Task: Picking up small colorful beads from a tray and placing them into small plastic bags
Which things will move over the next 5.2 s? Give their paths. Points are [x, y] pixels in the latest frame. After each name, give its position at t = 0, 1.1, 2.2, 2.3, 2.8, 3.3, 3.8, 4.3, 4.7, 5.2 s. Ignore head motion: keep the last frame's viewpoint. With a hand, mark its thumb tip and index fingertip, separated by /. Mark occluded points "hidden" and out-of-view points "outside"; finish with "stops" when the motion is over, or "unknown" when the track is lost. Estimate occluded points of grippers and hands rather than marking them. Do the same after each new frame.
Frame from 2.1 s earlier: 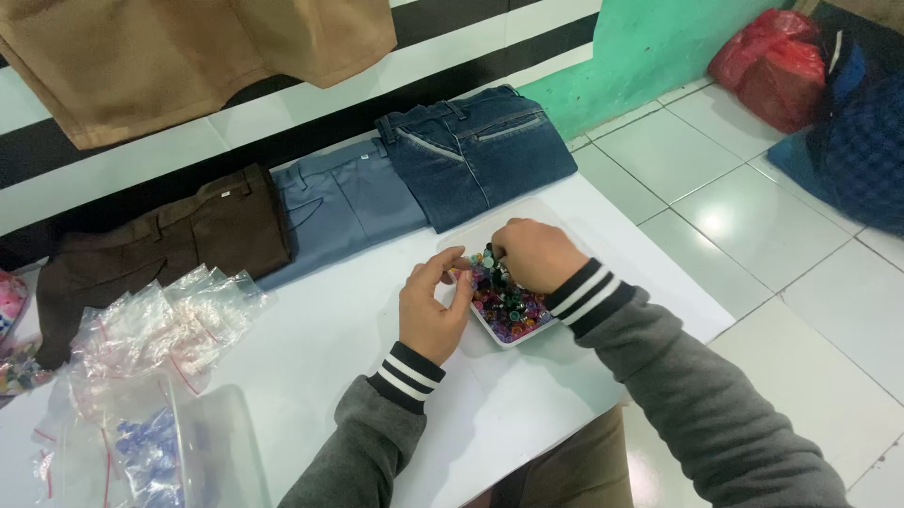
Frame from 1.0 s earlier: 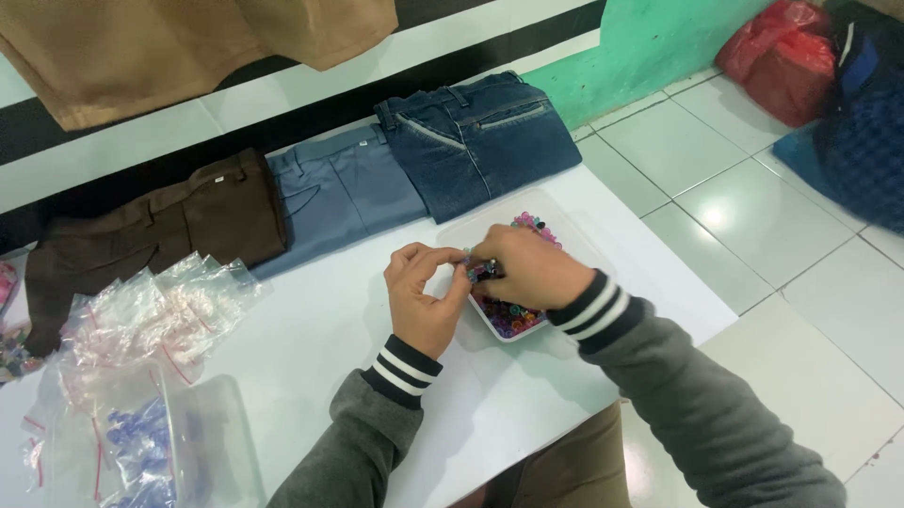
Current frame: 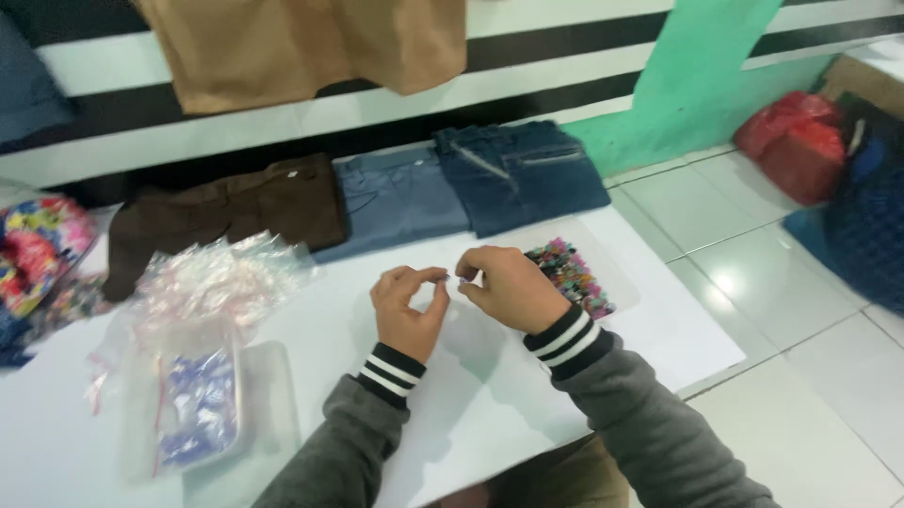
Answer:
translucent purple bead: [444, 277] [370, 310] [376, 316] stops
translucent purple bead: [460, 281] [383, 308] stops
translucent purple bead: hidden hidden hidden hidden hidden hidden hidden hidden [546, 261] [525, 258]
left hand: [441, 285]/[445, 275] [369, 319]/[362, 310] [544, 312]/[545, 300] [547, 305]/[548, 293] [521, 286]/[523, 276] [540, 314]/[539, 315] [520, 283]/[520, 277] [517, 275]/[521, 274] [546, 274]/[548, 255] [522, 266]/[524, 257]
right hand: [464, 287]/[461, 277] [382, 315]/[380, 298] [571, 322]/[581, 312] [564, 321]/[572, 309] [571, 286]/[559, 272] [572, 288]/[559, 283] [572, 278]/[564, 278] [559, 284]/[541, 281] [552, 255]/[542, 263] [528, 295]/[520, 292]

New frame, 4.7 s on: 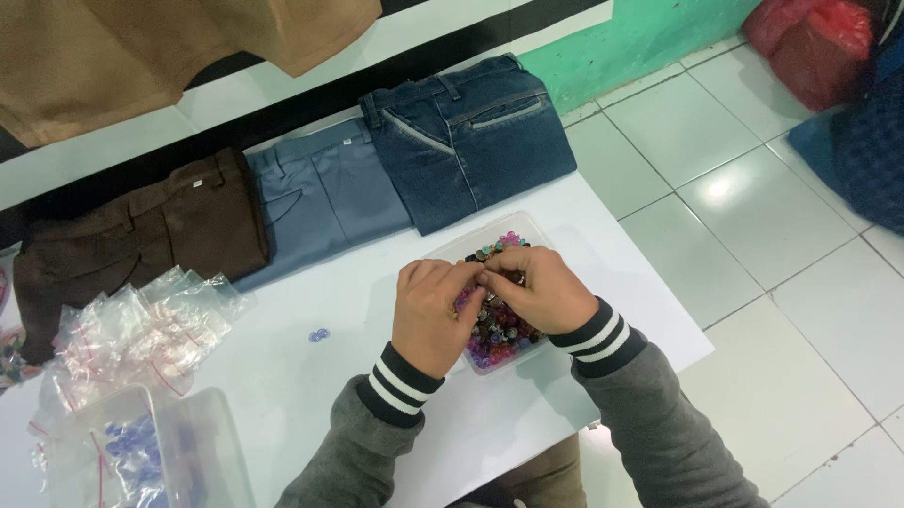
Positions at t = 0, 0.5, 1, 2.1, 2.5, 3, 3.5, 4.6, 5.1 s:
translucent purple bead: [479, 278] [453, 279] [458, 287] [408, 304] [353, 314] [302, 323] [304, 327] [309, 324] [310, 323]
translucent purple bead: hidden hidden hidden [422, 299] [333, 321] [314, 317] stops
left hand: [480, 291]/[481, 270] [451, 288]/[452, 278] [457, 296]/[462, 284] [413, 311]/[411, 294] [296, 327]/[298, 315] [301, 329]/[304, 319] [296, 341]/[298, 319] [309, 339]/[303, 327] [344, 369]/[345, 350]
right hand: [483, 273]/[474, 279] [468, 307]/[461, 300] [497, 281]/[485, 270] [428, 308]/[414, 295] [341, 325]/[332, 313] [321, 316]/[313, 311] [322, 317]/[314, 310] [326, 325]/[317, 313] [370, 394]/[366, 368]

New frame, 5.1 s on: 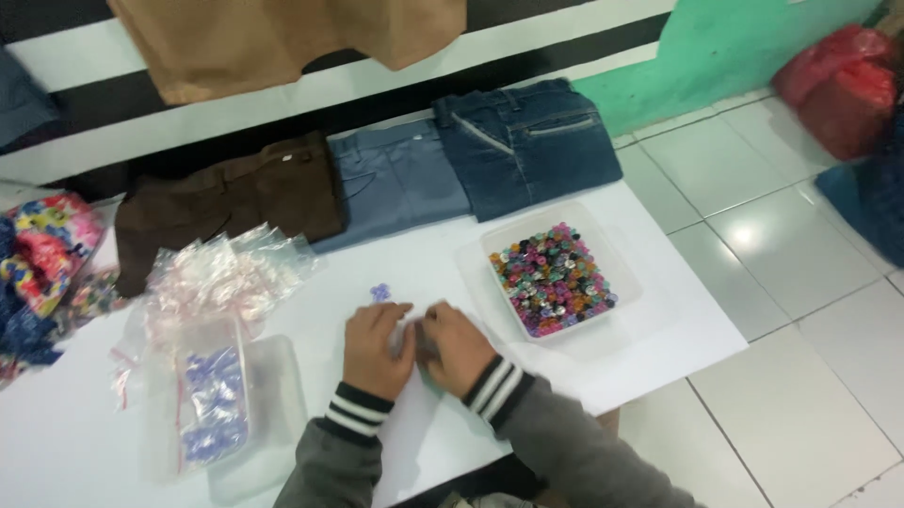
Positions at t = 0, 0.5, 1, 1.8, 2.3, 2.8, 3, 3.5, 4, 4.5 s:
left hand: [409, 326]/[412, 308] [508, 299]/[515, 282] [515, 290]/[526, 275] [504, 277]/[521, 261] [507, 273]/[525, 260] [513, 273]/[525, 263] [517, 274]/[528, 259] [523, 260]/[530, 241] [512, 258]/[520, 246] [517, 271]/[524, 258]
right hand: [425, 357]/[423, 334] [562, 294]/[558, 277] [547, 292]/[539, 256] [560, 275]/[549, 262] [560, 280]/[547, 271] [565, 284]/[553, 274] [567, 270]/[556, 263] [532, 250]/[527, 242] [514, 287]/[511, 275] [530, 274]/[523, 262]

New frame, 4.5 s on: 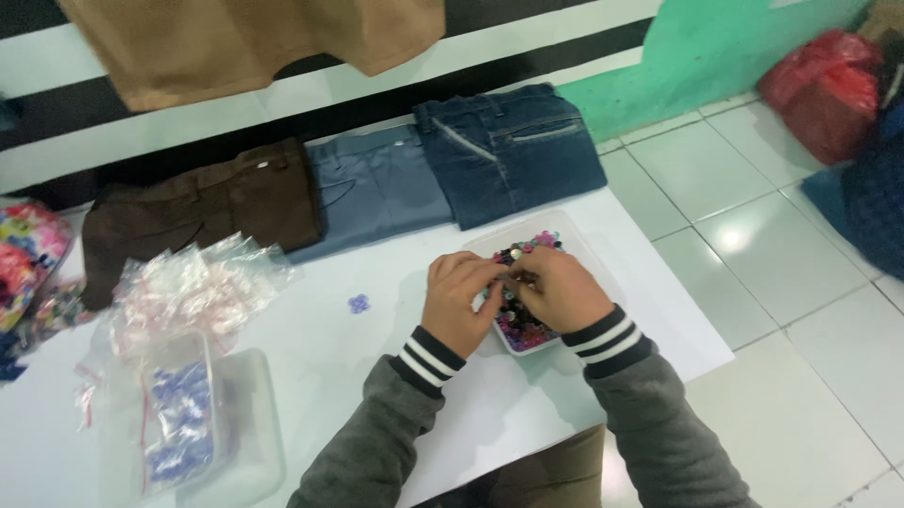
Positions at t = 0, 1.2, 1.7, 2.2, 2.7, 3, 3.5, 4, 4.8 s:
translucent purple bead: [501, 275] [354, 321] stops
left hand: [500, 286]/[507, 272] [354, 328]/[351, 320] [354, 330]/[352, 325] [364, 332]/[358, 336] [437, 316]/[451, 309] [495, 281]/[505, 278] [488, 277]/[500, 267] [499, 285]/[503, 280] [508, 288]/[507, 264]
right hand: [514, 287]/[507, 275] [372, 326]/[370, 318] [370, 326]/[368, 316] [382, 339]/[376, 323] [504, 319]/[497, 299] [524, 289]/[503, 266] [540, 299]/[527, 281] [543, 278]/[532, 265] [520, 265]/[513, 244]

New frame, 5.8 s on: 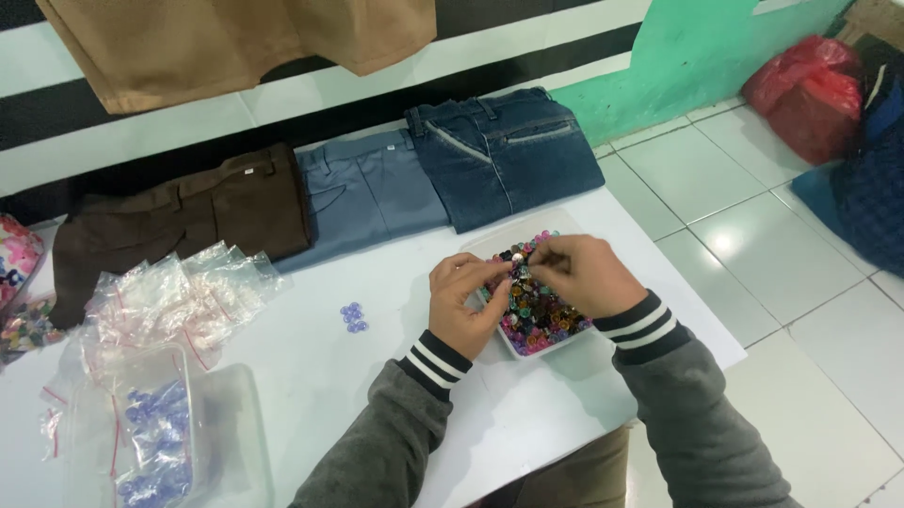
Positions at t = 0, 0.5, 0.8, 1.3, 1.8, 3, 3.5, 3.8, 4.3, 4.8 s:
small clear zip bag: hidden hidden hidden hidden hidden hidden [242, 275] [244, 272] [280, 294] [286, 280]
translucent purple bead: [517, 270] [520, 274] [511, 277] [514, 283] [417, 313] [355, 342] stops
translucent purple bead: hidden hidden hidden [526, 278] [433, 306] [366, 335] stops
left hand: [505, 284]/[511, 268] [514, 281]/[516, 268] [512, 285]/[512, 273] [513, 291]/[516, 278] [419, 324]/[414, 309] [326, 340]/[326, 330] [283, 291]/[261, 292] [265, 280]/[262, 279] [225, 300]/[238, 293] [237, 296]/[248, 293]
right hand: [536, 269]/[532, 265] [524, 276]/[518, 274] [574, 304]/[570, 294] [532, 284]/[524, 271] [427, 316]/[415, 306] [360, 334]/[361, 323] [367, 330]/[366, 325] [366, 328]/[363, 323] [336, 263]/[303, 270] [327, 281]/[322, 286]

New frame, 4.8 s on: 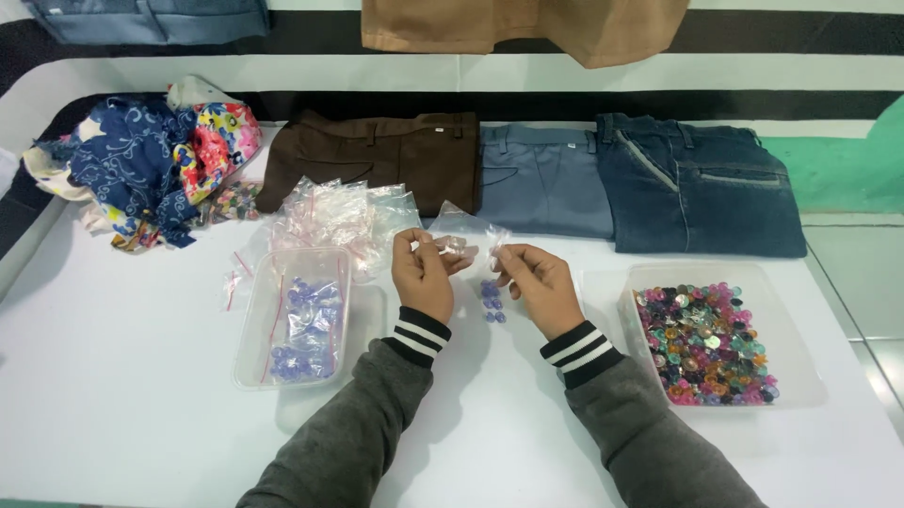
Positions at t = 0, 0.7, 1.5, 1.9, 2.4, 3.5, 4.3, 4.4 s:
small clear zip bag: [465, 237] [493, 296] [489, 285] [463, 266] stops
left hand: [421, 236]/[428, 237] [513, 319]/[515, 254] [509, 302]/[502, 247] [476, 280]/[468, 234] [482, 279]/[470, 241] [493, 276]/[474, 231] [496, 281]/[479, 237] [492, 276]/[472, 234]
right hand: [501, 252]/[492, 255] [505, 270]/[503, 281] [498, 275]/[493, 276] [511, 283]/[488, 269] [503, 285]/[492, 277] [506, 298]/[493, 298] [515, 266]/[504, 257] [508, 285]/[500, 271]

